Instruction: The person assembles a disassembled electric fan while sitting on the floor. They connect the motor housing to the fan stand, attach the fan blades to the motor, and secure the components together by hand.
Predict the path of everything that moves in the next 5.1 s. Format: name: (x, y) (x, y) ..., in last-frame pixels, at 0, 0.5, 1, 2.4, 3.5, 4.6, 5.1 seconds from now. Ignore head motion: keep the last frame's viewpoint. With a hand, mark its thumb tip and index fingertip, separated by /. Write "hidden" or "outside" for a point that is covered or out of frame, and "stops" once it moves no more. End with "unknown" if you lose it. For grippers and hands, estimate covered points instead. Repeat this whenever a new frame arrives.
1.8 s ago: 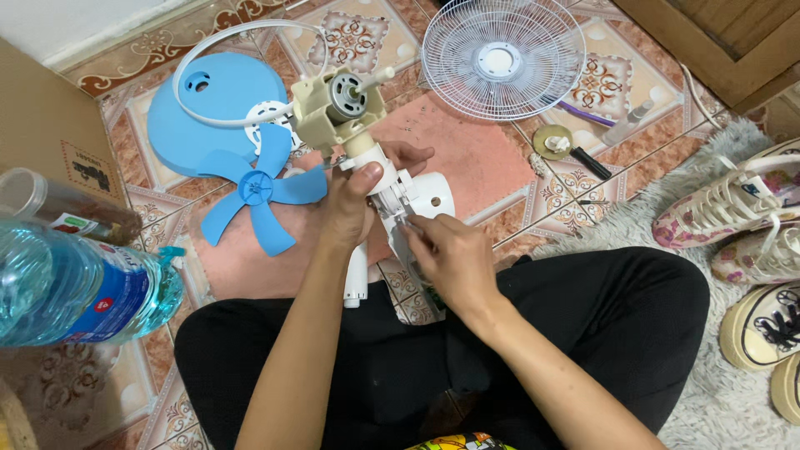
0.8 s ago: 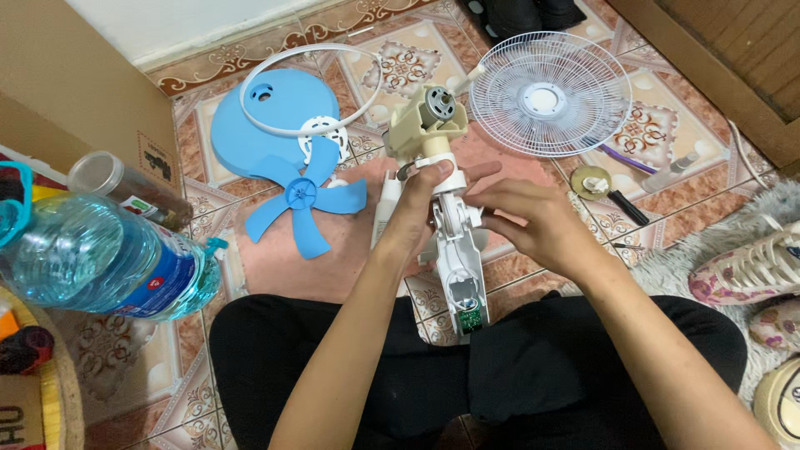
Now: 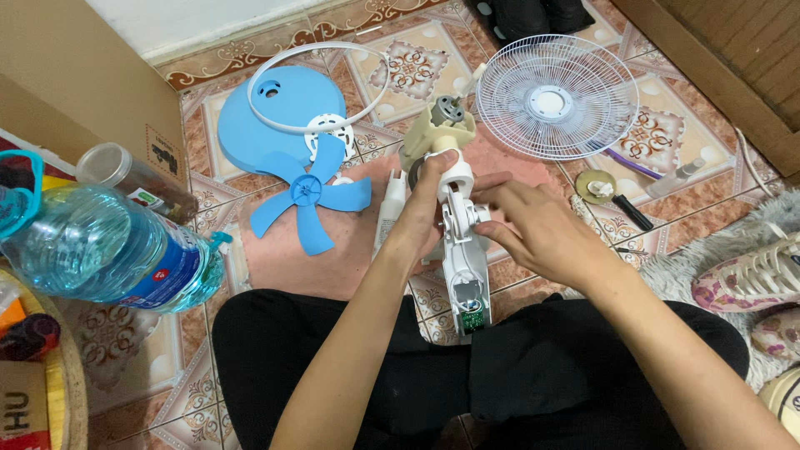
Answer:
fan motor head with white stand column: (458, 210) (469, 214) (497, 210) (536, 221) (504, 220) (517, 221) (536, 243)
left hand: (460, 159)/(482, 189) (483, 154)/(492, 178) (492, 150)/(528, 169) (543, 269)/(520, 212) (477, 243)/(501, 210) (489, 246)/(511, 212) (507, 276)/(530, 230)
right hand: (469, 226)/(474, 206) (496, 196)/(504, 238) (520, 195)/(525, 241) (550, 233)/(563, 267) (531, 235)/(529, 232) (540, 215)/(532, 269) (544, 255)/(564, 294)

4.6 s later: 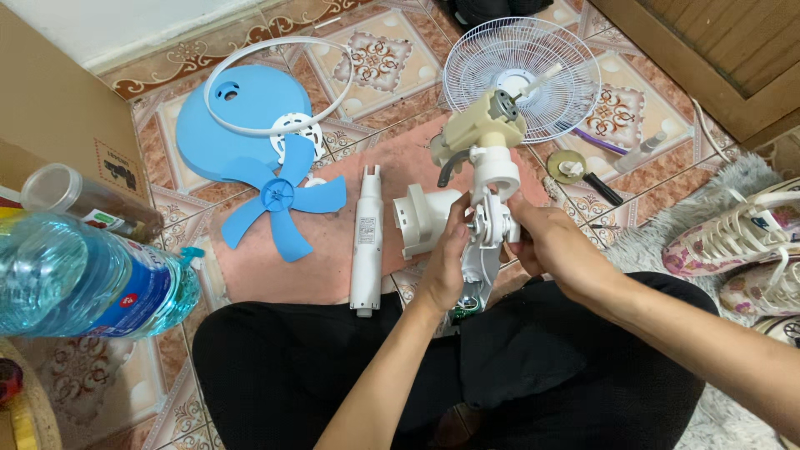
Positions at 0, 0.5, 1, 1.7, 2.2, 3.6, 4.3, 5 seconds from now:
fan motor head with white stand column: (491, 210) (511, 230) (503, 222) (489, 219) (496, 226) (488, 224) (479, 210) (518, 215)
left hand: (466, 238)/(485, 201) (486, 267)/(504, 217) (483, 253)/(496, 205) (474, 244)/(486, 199) (482, 257)/(495, 208) (468, 246)/(486, 206) (464, 232)/(479, 197) (525, 258)/(520, 223)
right hand: (513, 201)/(510, 255) (520, 241)/(542, 278) (522, 257)/(520, 238) (518, 220)/(518, 257) (521, 220)/(511, 266) (518, 247)/(511, 239) (522, 199)/(514, 201) (528, 155)/(492, 176)

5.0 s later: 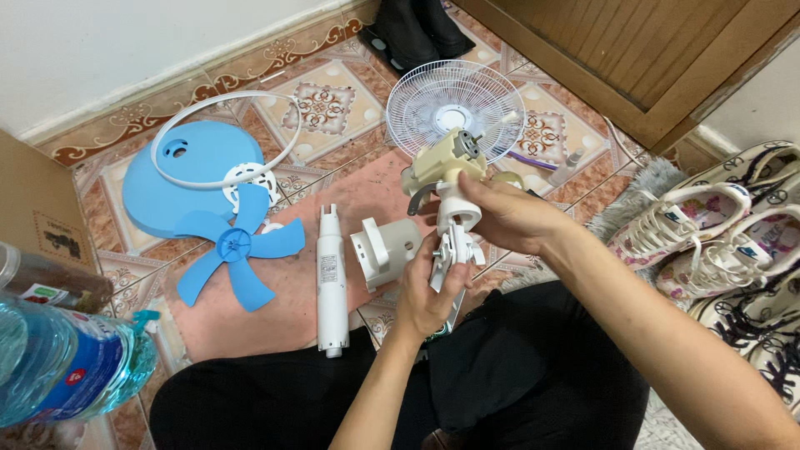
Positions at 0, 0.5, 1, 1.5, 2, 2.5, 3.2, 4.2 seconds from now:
fan motor head with white stand column: (456, 235) (451, 234) (437, 233) (415, 240) (419, 244) (429, 245) (427, 235) (422, 237)
left hand: (467, 274)/(462, 243) (449, 265)/(442, 227) (423, 256)/(429, 222) (401, 262)/(412, 226) (414, 270)/(423, 231) (439, 277)/(440, 245) (443, 269)/(446, 266) (446, 256)/(425, 219)
right hand: (454, 182)/(430, 203) (462, 229)/(465, 245) (461, 228)/(454, 246) (443, 226)/(445, 280) (440, 255)/(440, 280) (454, 266)/(454, 264) (426, 208)/(401, 213) (419, 255)/(397, 184)

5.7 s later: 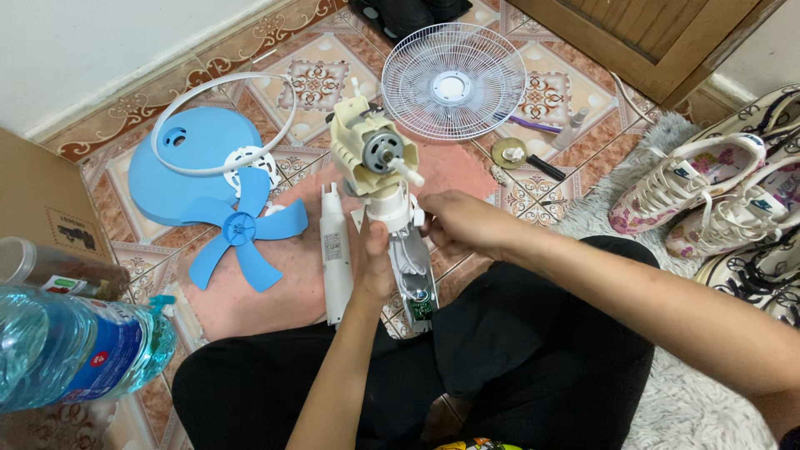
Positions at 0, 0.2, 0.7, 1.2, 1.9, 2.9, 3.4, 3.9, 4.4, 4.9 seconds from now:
fan motor head with white stand column: (398, 215) (394, 216) (415, 207) (411, 211) (409, 217) (424, 206) (444, 181) (460, 167) (468, 154) (464, 152)
long white stand cover with label: (335, 252) (335, 252) (335, 252) (335, 252) (335, 252) (335, 252) (333, 242) (310, 219) (418, 241) (432, 247)
left hand: (388, 224)/(401, 184) (383, 216)/(391, 179) (408, 212)/(393, 171) (407, 216)/(392, 172) (405, 222)/(385, 175) (383, 187)/(419, 170) (338, 245)/(303, 235) (331, 234)/(296, 224) (434, 265)/(411, 230) (443, 286)/(414, 236)
right hand: (420, 210)/(421, 235) (419, 236)/(428, 209) (434, 202)/(440, 232) (440, 237)/(433, 199) (433, 210)/(431, 241) (465, 157)/(393, 165) (487, 152)/(425, 172) (481, 130)/(454, 151) (493, 129)/(472, 122) (488, 131)/(463, 139)

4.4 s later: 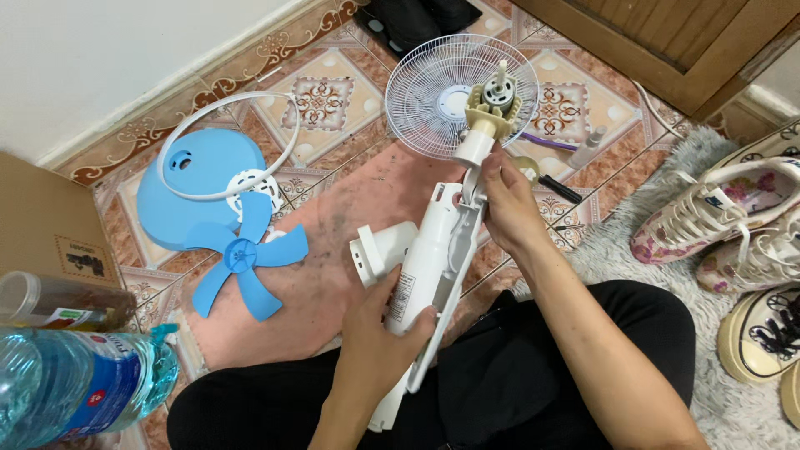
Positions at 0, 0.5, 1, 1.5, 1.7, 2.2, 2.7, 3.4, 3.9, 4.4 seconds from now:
fan motor head with white stand column: (472, 185) (467, 185) (460, 197) (457, 201) (457, 199) (454, 203) (424, 221) (421, 225) (430, 228) (439, 224)
long white stand cover with label: (415, 285) (430, 293) (432, 288) (429, 290) (430, 289) (426, 295) (397, 296) (398, 306) (395, 310) (406, 290)
left hand: (430, 315)/(409, 272) (441, 338)/(410, 282) (444, 332)/(411, 275) (442, 334)/(408, 280) (446, 328)/(410, 277) (459, 333)/(432, 293) (414, 344)/(439, 306) (403, 364)/(459, 327) (396, 353)/(457, 314) (445, 327)/(444, 273)
right hand: (497, 163)/(478, 149) (492, 164)/(466, 170) (488, 175)/(453, 165) (487, 183)/(451, 164) (489, 177)/(449, 180) (515, 165)/(449, 153) (475, 184)/(465, 168) (418, 256)/(408, 207) (426, 268)/(418, 204) (424, 260)/(432, 194)

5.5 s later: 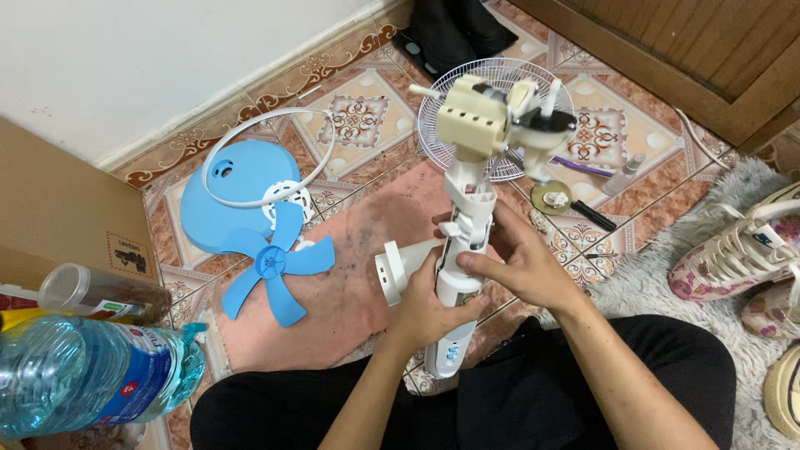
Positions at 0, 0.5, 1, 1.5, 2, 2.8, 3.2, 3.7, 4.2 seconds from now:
fan motor head with white stand column: (468, 225) (461, 235) (466, 233) (462, 259) (418, 256) (382, 263) (390, 263) (399, 247) (400, 246)
long white stand cover with label: (441, 278) (438, 289) (441, 288) (444, 317) (416, 344) (392, 336) (397, 339) (403, 330) (403, 330)
left hand: (485, 314)/(465, 265) (495, 312)/(461, 265) (496, 302)/(452, 261) (485, 327)/(436, 272) (456, 278)/(428, 266) (415, 267)/(417, 235) (416, 256)/(414, 236) (422, 235)/(421, 238) (427, 241)/(424, 254)
right hand: (456, 273)/(456, 206) (455, 283)/(446, 226) (451, 286)/(452, 234) (464, 298)/(455, 264) (442, 288)/(455, 282) (400, 295)/(418, 295) (419, 294)/(433, 284) (432, 265)/(441, 267) (421, 262)/(438, 276)

